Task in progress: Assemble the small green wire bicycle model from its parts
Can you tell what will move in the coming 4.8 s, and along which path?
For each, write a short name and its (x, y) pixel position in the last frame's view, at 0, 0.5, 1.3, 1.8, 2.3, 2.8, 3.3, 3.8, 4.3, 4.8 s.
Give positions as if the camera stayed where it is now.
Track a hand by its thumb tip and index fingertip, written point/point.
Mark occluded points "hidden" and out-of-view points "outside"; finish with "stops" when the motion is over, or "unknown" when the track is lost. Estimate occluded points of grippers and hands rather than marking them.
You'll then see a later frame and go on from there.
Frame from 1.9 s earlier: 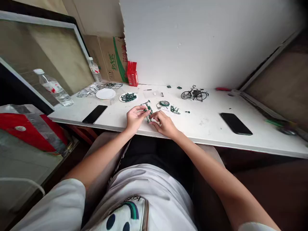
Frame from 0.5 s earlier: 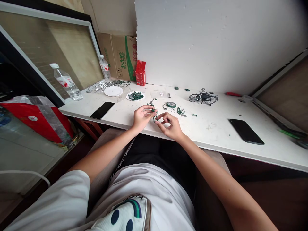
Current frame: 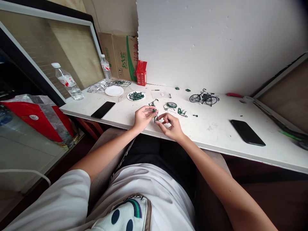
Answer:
green model bicycle frame with front wheel: (155, 112) (155, 112) (155, 110) (156, 109) (160, 111) (163, 113) (162, 114) (156, 113) stops
left hand: (159, 113)/(154, 109) (159, 113)/(155, 108) (157, 113)/(153, 108) (156, 110)/(153, 111) (159, 113)/(158, 112) stops
right hand: (157, 123)/(168, 124) (157, 123)/(167, 124) (157, 123)/(166, 124) (160, 119)/(168, 123) (163, 118)/(169, 124) (166, 117)/(169, 125) (167, 116)/(171, 124) (163, 118)/(168, 127) (162, 119)/(168, 127) (162, 121)/(165, 128)

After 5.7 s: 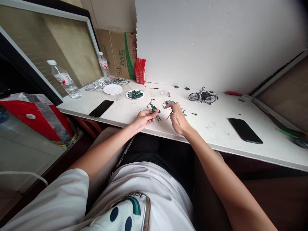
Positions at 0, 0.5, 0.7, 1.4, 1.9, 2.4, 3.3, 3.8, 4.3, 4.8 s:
small thin screwdriver: (169, 116) (169, 109) (168, 110) (168, 112) (166, 114) stops
left hand: (158, 114)/(158, 112) (160, 116)/(161, 113) (160, 116)/(161, 113) (161, 118)/(162, 116) (161, 118)/(162, 116) stops
right hand: (172, 114)/(166, 108) (170, 108)/(168, 109) (169, 110)/(166, 109) (167, 111)/(165, 112) (166, 111)/(165, 114) (165, 113)/(165, 115) (166, 112)/(165, 115) (166, 112)/(164, 114) (162, 114)/(166, 119) (167, 117)/(166, 117)

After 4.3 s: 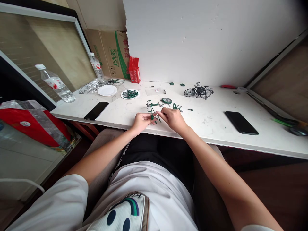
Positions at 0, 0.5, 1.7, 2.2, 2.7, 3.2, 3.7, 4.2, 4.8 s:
left hand: (159, 119)/(157, 115) (159, 118)/(157, 116) (157, 119)/(157, 116) (156, 119)/(156, 117) (156, 116)/(156, 113) (152, 112)/(156, 110) (152, 112)/(156, 110) (151, 113)/(155, 110) (146, 108)/(153, 108)

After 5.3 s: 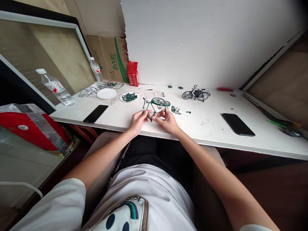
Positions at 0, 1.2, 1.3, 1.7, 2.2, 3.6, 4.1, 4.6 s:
green model bicycle frame with front wheel: (153, 107) (147, 107) (146, 106) (142, 107) (142, 107) (144, 108) stops
small thin screwdriver: (164, 113) (166, 112) (163, 112) (156, 112) (154, 114) stops
left hand: (148, 111)/(151, 111) (154, 116)/(145, 114) (153, 115)/(145, 114) (150, 113)/(146, 108) (150, 113)/(148, 109) (150, 114)/(149, 110) stops
right hand: (153, 117)/(164, 116) (168, 106)/(163, 114) (166, 107)/(162, 115) (157, 113)/(155, 116) (156, 114)/(155, 116) (155, 115)/(154, 117) (155, 115)/(157, 118) (156, 115)/(157, 119)

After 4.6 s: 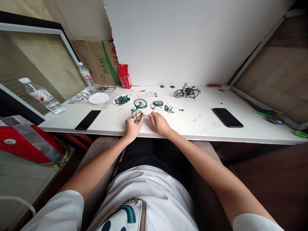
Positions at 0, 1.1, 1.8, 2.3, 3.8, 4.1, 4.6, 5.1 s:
green model bicycle frame with front wheel: (138, 110) (139, 110) (138, 111) (139, 111) (142, 112) (138, 109) (144, 112) (147, 109)
small thin screwdriver: (147, 116) (148, 115) (147, 116) (147, 116) (146, 117) (147, 114) (161, 109) (165, 104)
left hand: (144, 117)/(143, 112) (144, 118)/(144, 112) (143, 118)/(143, 112) (143, 119)/(143, 113) (144, 121)/(144, 118) (144, 117)/(143, 111) (147, 122)/(148, 118) (144, 117)/(143, 112)
right hand: (149, 115)/(151, 120) (149, 115)/(151, 117) (149, 117)/(150, 119) (148, 117)/(152, 119) (147, 117)/(148, 124) (149, 113)/(149, 121) (157, 106)/(156, 112) (155, 108)/(162, 111)

